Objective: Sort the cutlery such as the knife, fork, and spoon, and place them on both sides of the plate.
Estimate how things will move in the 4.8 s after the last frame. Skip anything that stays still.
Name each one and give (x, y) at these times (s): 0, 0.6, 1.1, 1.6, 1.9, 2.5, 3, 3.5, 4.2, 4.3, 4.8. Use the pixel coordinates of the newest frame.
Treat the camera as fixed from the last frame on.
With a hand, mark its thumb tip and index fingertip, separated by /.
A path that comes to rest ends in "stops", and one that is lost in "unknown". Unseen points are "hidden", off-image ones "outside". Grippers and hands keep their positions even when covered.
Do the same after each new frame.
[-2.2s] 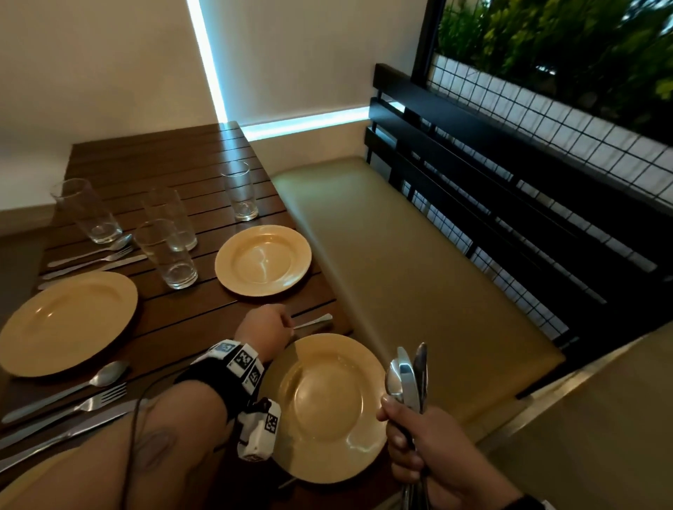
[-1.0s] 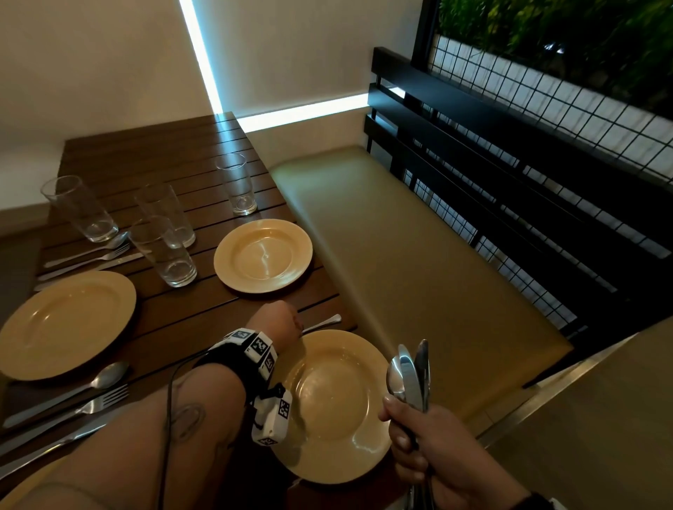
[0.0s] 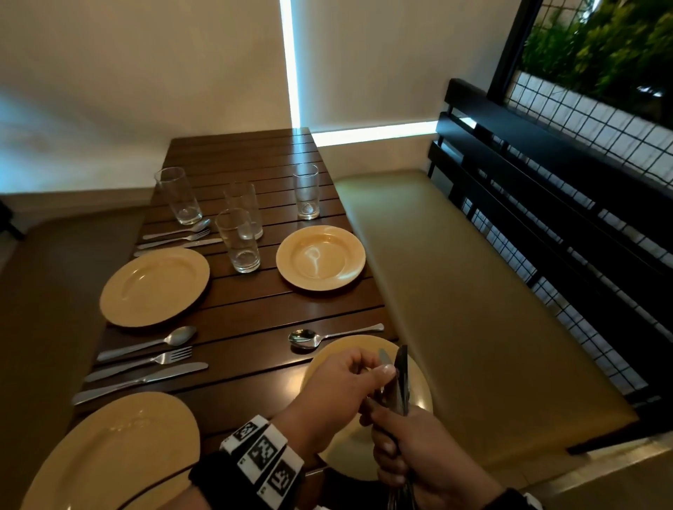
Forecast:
bunch of silver cutlery: (397, 397) (385, 399) (378, 394) (373, 393) (377, 392) (380, 386) (420, 368) (428, 368) (427, 294) (414, 285) (408, 316)
silver fork: hidden hidden hidden (357, 395) (359, 386) (338, 386) (341, 306) (342, 312) (337, 302) stops
left hand: (388, 367)/(387, 376) (377, 359)/(350, 342) (378, 376)/(368, 368) (370, 369)/(371, 367) (350, 335)/(350, 354) (333, 382)/(333, 380) (332, 310)/(335, 313) (329, 317)/(333, 319) (391, 330)/(410, 359) (393, 331)/(432, 349) (383, 361)/(401, 385)
right hand: (365, 402)/(362, 426) (364, 405)/(362, 419) (359, 422)/(361, 399) (361, 403)/(346, 419) (363, 402)/(345, 417) (367, 400)/(358, 408) (405, 379)/(394, 387) (413, 381)/(403, 389) (405, 294)/(395, 321) (394, 296)/(383, 301) (395, 291)/(383, 305)

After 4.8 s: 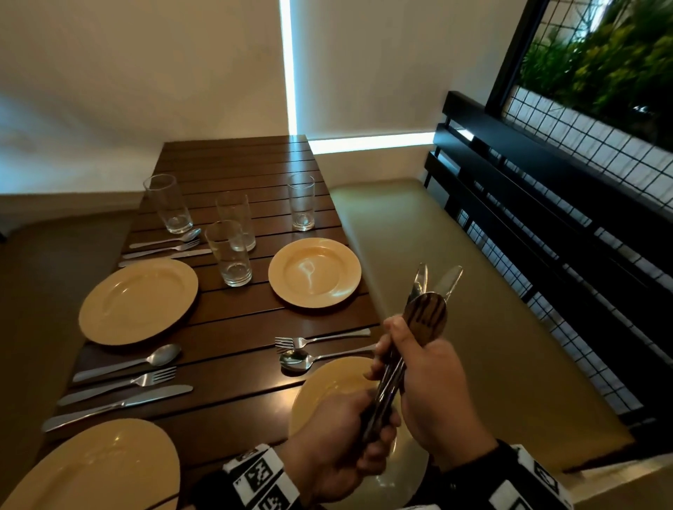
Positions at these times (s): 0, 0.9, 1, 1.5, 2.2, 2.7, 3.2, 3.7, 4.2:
bunch of silver cutlery: (406, 347) (398, 416) (396, 418) (386, 414) (431, 422) (440, 424) (437, 421) (432, 418) (402, 415)
silver table knife: (408, 326) (366, 375) (357, 368) (333, 367) (309, 315) (323, 320) (321, 323) (325, 321) (313, 325)
left hand: (379, 393)/(398, 422) (346, 309)/(352, 325) (327, 301)/(335, 315) (341, 411)/(357, 409) (319, 316)/(325, 313) (324, 320)/(332, 320) (322, 321)/(327, 321) (338, 319)/(336, 315) (373, 374)/(371, 391)
right hand: (392, 321)/(379, 336) (379, 394)/(360, 403) (377, 397)/(358, 407) (364, 402)/(348, 419) (410, 420)/(391, 433) (417, 421)/(400, 436) (417, 419)/(398, 433) (412, 416)/(394, 431) (385, 415)/(364, 432)

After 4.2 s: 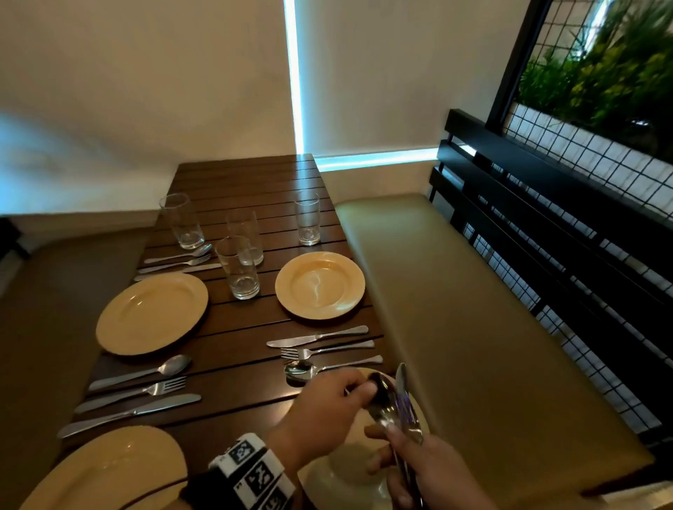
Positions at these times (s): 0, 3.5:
silver spoon: (391, 416) (302, 255)

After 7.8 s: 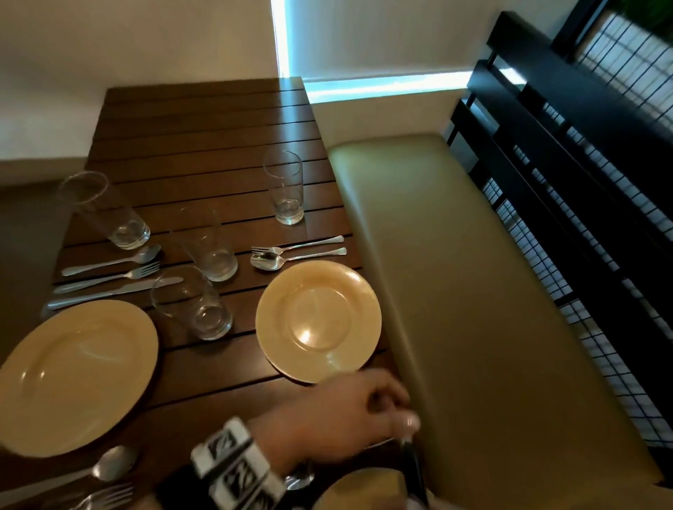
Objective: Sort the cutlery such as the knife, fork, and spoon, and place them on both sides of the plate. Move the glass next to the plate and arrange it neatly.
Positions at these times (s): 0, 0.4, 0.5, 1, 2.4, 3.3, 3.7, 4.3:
silver table knife: hidden hidden (293, 436) hidden hidden hidden hidden (289, 236)

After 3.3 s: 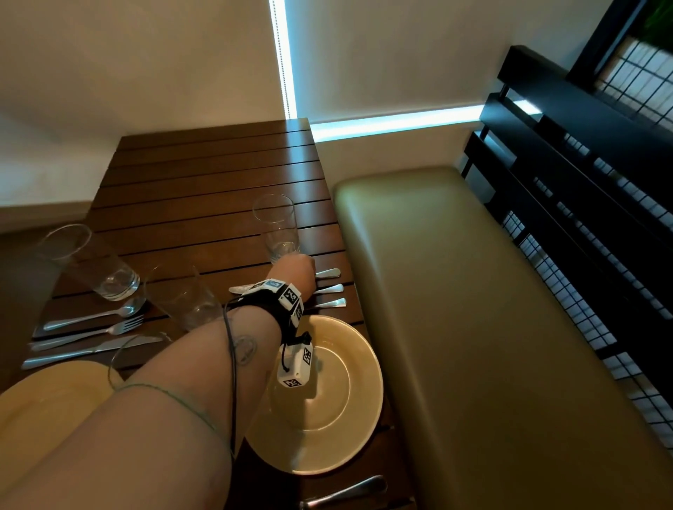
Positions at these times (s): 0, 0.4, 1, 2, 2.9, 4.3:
clear drinking glass: (142, 363) (142, 363) (142, 363) outside outside outside
clear drinking glass: (186, 299) (186, 299) (186, 299) (58, 390) outside outside

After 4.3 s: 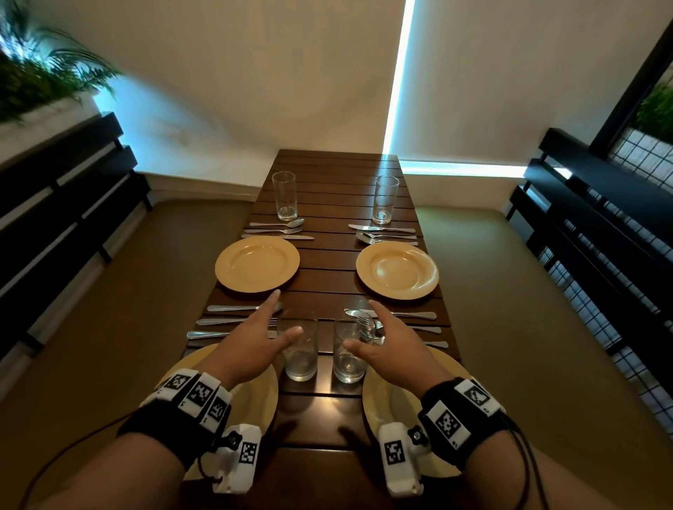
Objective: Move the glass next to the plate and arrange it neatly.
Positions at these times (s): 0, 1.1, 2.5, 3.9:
clear drinking glass: (286, 196) (286, 199) (304, 275) (308, 269)
clear drinking glass: (384, 200) (384, 201) (342, 275) (347, 272)
left hand: (303, 327)/(280, 286) (298, 189)/(282, 166) (305, 276)/(315, 246) (309, 258)/(308, 231)
right hand: (345, 341)/(371, 298) (370, 180)/(391, 167) (338, 263)/(333, 236) (346, 256)/(354, 235)

